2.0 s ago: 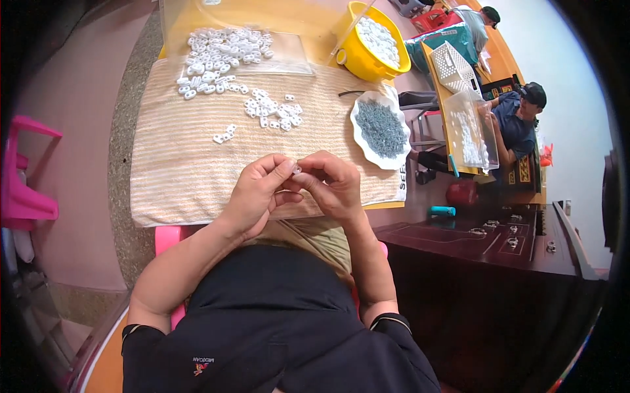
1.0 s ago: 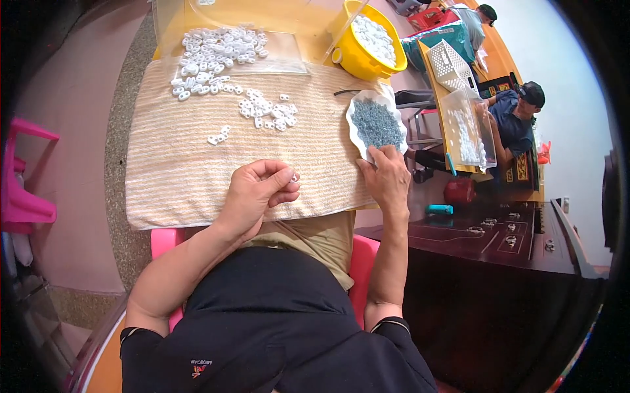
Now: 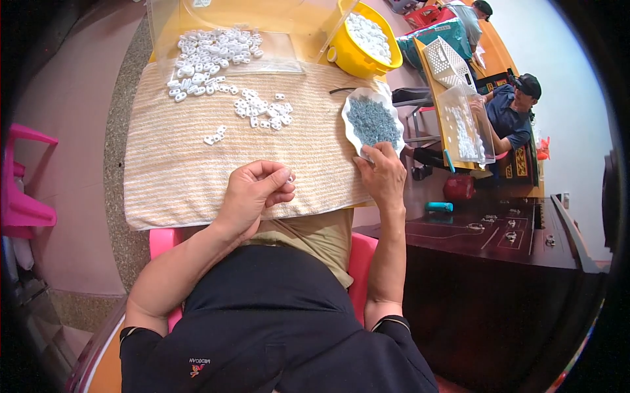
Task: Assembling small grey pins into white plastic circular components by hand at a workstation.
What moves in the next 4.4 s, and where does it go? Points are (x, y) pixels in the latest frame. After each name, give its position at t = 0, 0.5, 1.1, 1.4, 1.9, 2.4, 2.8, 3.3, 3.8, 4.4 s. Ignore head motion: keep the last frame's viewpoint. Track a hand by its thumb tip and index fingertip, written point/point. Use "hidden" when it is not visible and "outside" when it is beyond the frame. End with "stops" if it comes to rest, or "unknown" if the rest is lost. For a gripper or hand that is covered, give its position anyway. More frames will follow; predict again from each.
small grey pin: hidden hidden hidden hidden hidden (370, 146) (357, 153) (302, 176) (297, 179) hidden
right hand: (360, 159)/(366, 151) (360, 160)/(366, 152) (359, 158)/(364, 153) (359, 157)/(363, 155) (365, 155)/(369, 152) (372, 150)/(374, 146) (358, 157)/(356, 157) (304, 182)/(303, 179) (299, 186)/(296, 178) (368, 147)/(370, 139)

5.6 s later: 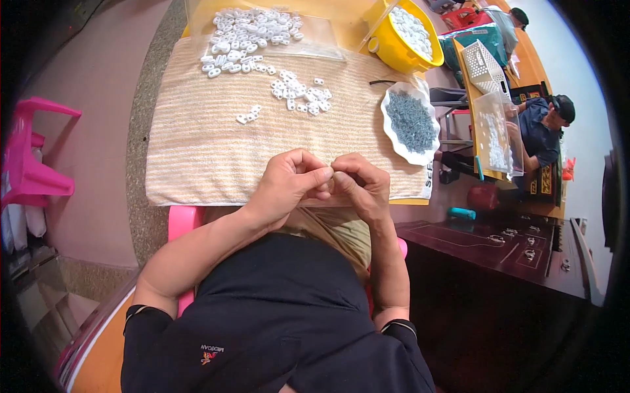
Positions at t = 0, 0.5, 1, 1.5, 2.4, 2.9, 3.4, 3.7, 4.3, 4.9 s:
small white two-hole plastic insert: (331, 173) (332, 169) (332, 169) (330, 170) (329, 171) (329, 171) (329, 169) (330, 168) (333, 164) (327, 154)
small grey pin: (332, 169) (336, 168) (338, 168) (336, 170) (334, 170) (332, 170) (335, 169) (335, 169) (343, 163) (333, 152)
right hand: (337, 174)/(335, 170) (340, 171)/(337, 169) (341, 171)/(338, 167) (340, 172)/(337, 170) (337, 172)/(335, 172) (335, 172)/(333, 174) (338, 172)/(333, 168) (338, 173)/(335, 164) (343, 157)/(341, 149) (320, 114)/(323, 106)

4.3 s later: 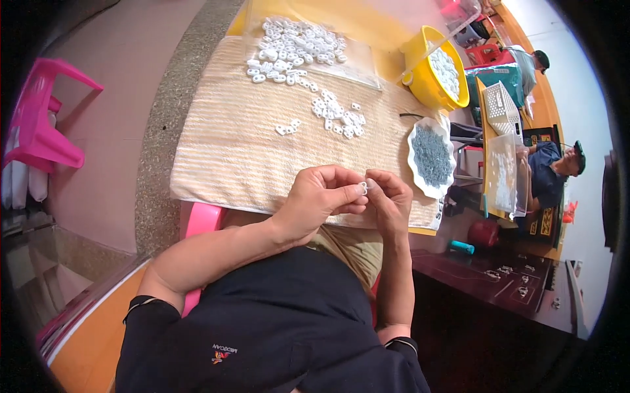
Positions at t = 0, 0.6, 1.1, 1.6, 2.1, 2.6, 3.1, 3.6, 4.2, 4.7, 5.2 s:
small white two-hole plastic insert: (362, 188) (359, 177) (356, 174) (352, 171) (350, 167) (350, 161) (348, 159) (349, 159) (348, 159) stops
white oval plastic housing: hidden hidden hidden hidden hidden hidden hidden (318, 80) (361, 101) (375, 137) (364, 154)
small grey pin: (367, 187) (365, 176) (362, 174) (358, 170) hidden hidden hidden hidden hidden hidden hidden
left hand: (358, 188)/(361, 181) (353, 176)/(356, 171) (350, 174)/(353, 169) (347, 171)/(349, 166) (346, 167)/(347, 161) (347, 162)/(349, 158) (346, 160)/(346, 156) (346, 159)/(346, 155) (343, 159)/(345, 154) stops
right hand: (368, 182)/(367, 173) (352, 137)/(356, 130) (356, 147)/(360, 143) (361, 135)/(362, 128) (331, 84)/(330, 76) (318, 65)/(314, 58) (331, 78)/(331, 75) (322, 80)/(322, 72) (361, 100)/(357, 92) (375, 138)/(374, 131) (370, 157)/(372, 153)

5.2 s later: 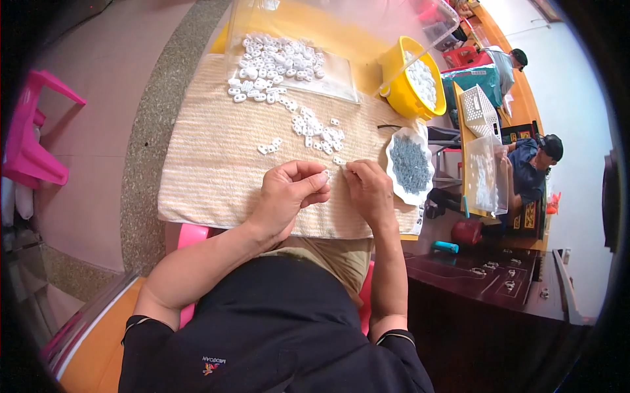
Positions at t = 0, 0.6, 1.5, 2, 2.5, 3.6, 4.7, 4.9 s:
small white two-hole plastic insert: (326, 175) (327, 180) (329, 185) (329, 186) (328, 187) (330, 189) (336, 196) (338, 193)
white oval plastic housing: (345, 168) (344, 174) (339, 182) (341, 183) (340, 184) (336, 188) (338, 194) (339, 192)
left hand: (322, 177)/(323, 171) (322, 180)/(323, 175) (325, 185)/(326, 180) (325, 186)/(326, 181) (326, 187)/(328, 183) (330, 189)/(330, 185) (337, 197)/(333, 194) (336, 196)/(333, 195)
right hand: (351, 170)/(352, 167) (345, 182)/(344, 169) (341, 191)/(337, 174) (342, 191)/(339, 174) (342, 192)/(338, 175) (338, 197)/(334, 179) (339, 203)/(334, 190) (340, 201)/(336, 189)

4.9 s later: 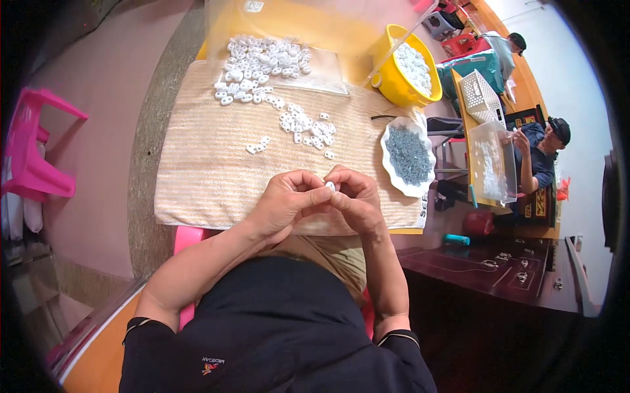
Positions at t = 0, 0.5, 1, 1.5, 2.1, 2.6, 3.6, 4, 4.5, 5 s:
small white two-hole plastic insert: hidden hidden hidden hidden (329, 134) (318, 169) (320, 180) stops
left hand: (327, 190)/(323, 189) (326, 186)/(325, 184) (326, 187)/(326, 184) (327, 185)/(327, 184) (323, 180)/(321, 180) (318, 178)/(318, 172) (319, 184)/(320, 176) stops
right hand: (331, 196)/(327, 184) (426, 101)/(427, 97) (332, 104)/(330, 99) (328, 113)/(325, 106) (334, 134)/(336, 128) (325, 176)/(319, 167) (385, 172)/(396, 163) (385, 172)/(392, 165) (387, 173)/(391, 168) (392, 174)/(395, 169)

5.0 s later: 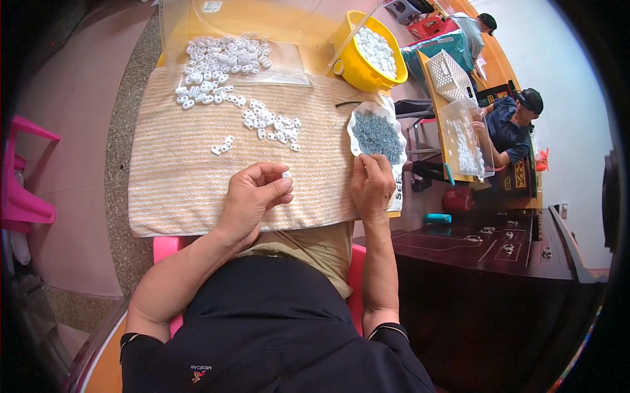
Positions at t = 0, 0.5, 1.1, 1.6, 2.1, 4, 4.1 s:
small white two-hole plastic insert: (286, 176) (287, 178) (291, 180) (293, 182) hidden (296, 187) (296, 187)
small grey pin: hidden (362, 156) (307, 172) (299, 180) (299, 181) stops
right hand: (362, 160)/(364, 155) (364, 158)/(367, 154) (311, 174)/(308, 172) (302, 183)/(299, 181) (302, 183)/(300, 183) stops

